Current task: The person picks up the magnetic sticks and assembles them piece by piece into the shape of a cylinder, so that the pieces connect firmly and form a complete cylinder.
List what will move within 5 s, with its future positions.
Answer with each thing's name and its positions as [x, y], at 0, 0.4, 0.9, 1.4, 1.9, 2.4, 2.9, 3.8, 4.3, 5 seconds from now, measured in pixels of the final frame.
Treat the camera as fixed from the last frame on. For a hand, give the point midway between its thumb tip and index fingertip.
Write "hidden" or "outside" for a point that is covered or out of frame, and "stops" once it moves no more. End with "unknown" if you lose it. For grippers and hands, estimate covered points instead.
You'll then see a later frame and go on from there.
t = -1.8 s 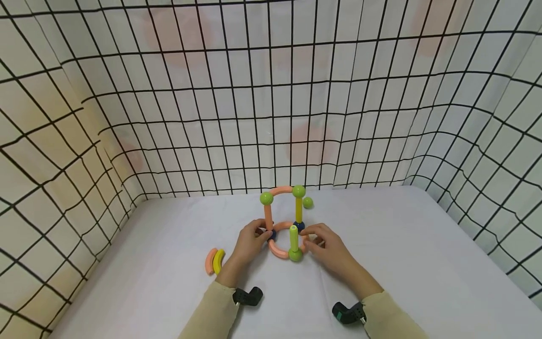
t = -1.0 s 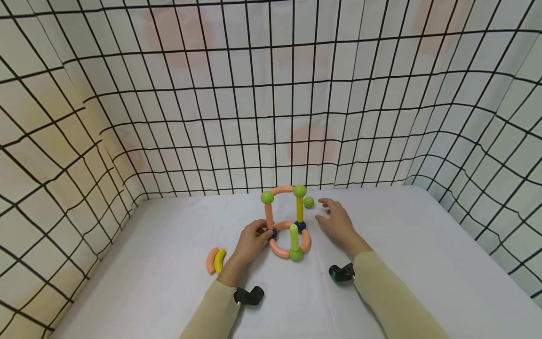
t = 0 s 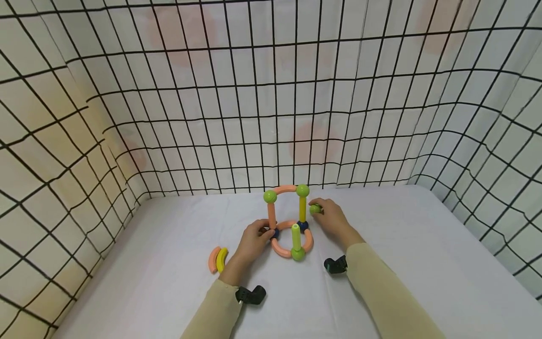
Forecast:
green magnetic ball: [315, 209] [321, 205] [314, 209] [297, 217] stops
right hand: [314, 208] [322, 203] [314, 207] [299, 216] [296, 219] [297, 218] [294, 219] [294, 219] [301, 231] [298, 246]

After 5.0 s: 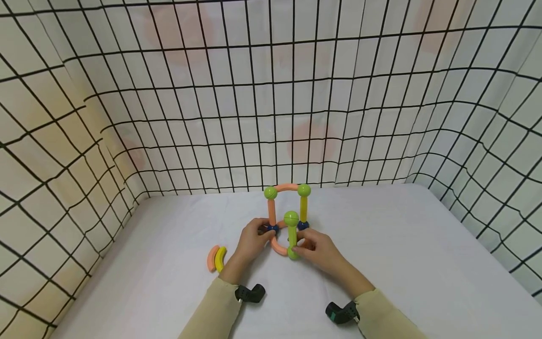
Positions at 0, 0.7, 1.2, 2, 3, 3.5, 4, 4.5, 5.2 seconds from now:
pink curved magnetic stick: [212, 258] [212, 258] [212, 258] [212, 258] [212, 258] [210, 258] [208, 255] [208, 253] [207, 243]
left hand: [277, 226] [277, 226] [275, 223] [243, 225] [220, 245] [220, 251] [220, 248] [220, 246] [216, 234]

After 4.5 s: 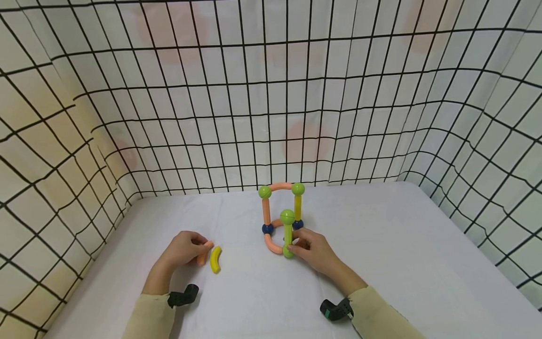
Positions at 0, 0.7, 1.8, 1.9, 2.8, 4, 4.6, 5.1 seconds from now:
pink curved magnetic stick: [203, 253] [202, 243] [222, 231] [225, 230] [251, 218] [266, 207] stops
left hand: [215, 246] [211, 234] [226, 226] [228, 225] [254, 213] [267, 202] stops

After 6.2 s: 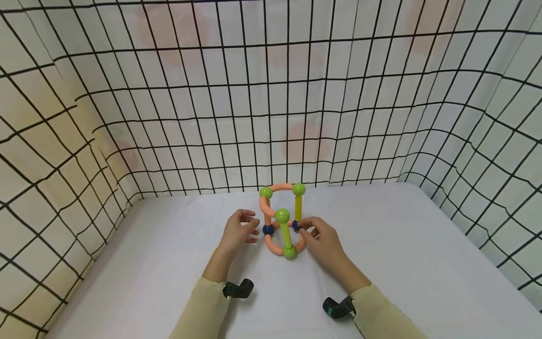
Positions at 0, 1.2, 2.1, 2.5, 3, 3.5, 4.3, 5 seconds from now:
green magnetic ball: [282, 216] [282, 215] [280, 216] [277, 214] [273, 212] [272, 212] [269, 206] [269, 206]
pink curved magnetic stick: [265, 208] [265, 207] [266, 206] [267, 201] [270, 196] [273, 195] stops
left hand: [261, 217] [271, 228] [272, 227] [274, 224] [275, 221] [270, 222] [256, 225] [231, 236]
right hand: [303, 227] [302, 220] [305, 223] [307, 226] [305, 235] [306, 240] stops

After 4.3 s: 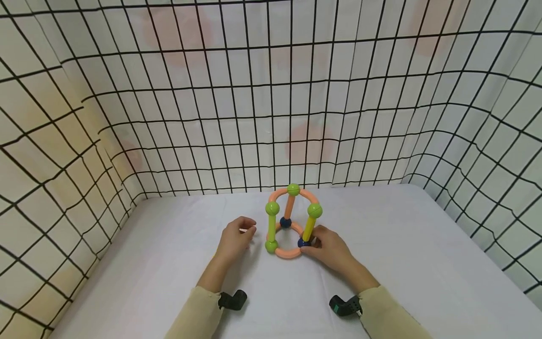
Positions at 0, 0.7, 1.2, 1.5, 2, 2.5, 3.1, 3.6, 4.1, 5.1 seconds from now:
yellow curved magnetic stick: [218, 259] [218, 259] [218, 261] [218, 261] [216, 261] [228, 241] [241, 229] [262, 232] [283, 229] [292, 216]
left hand: [259, 226] [234, 236] [223, 251] [223, 257] [224, 257] [232, 236] [247, 225] [266, 228] [287, 225] [296, 209]

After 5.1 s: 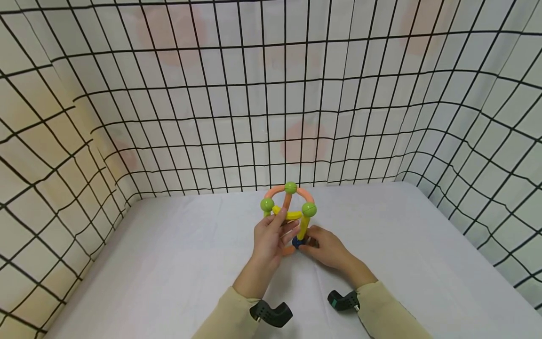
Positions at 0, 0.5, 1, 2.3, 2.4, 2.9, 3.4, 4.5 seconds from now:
left hand: [291, 208] [288, 210] [291, 214] [288, 214] [284, 213] [265, 212] [272, 224] [274, 234]

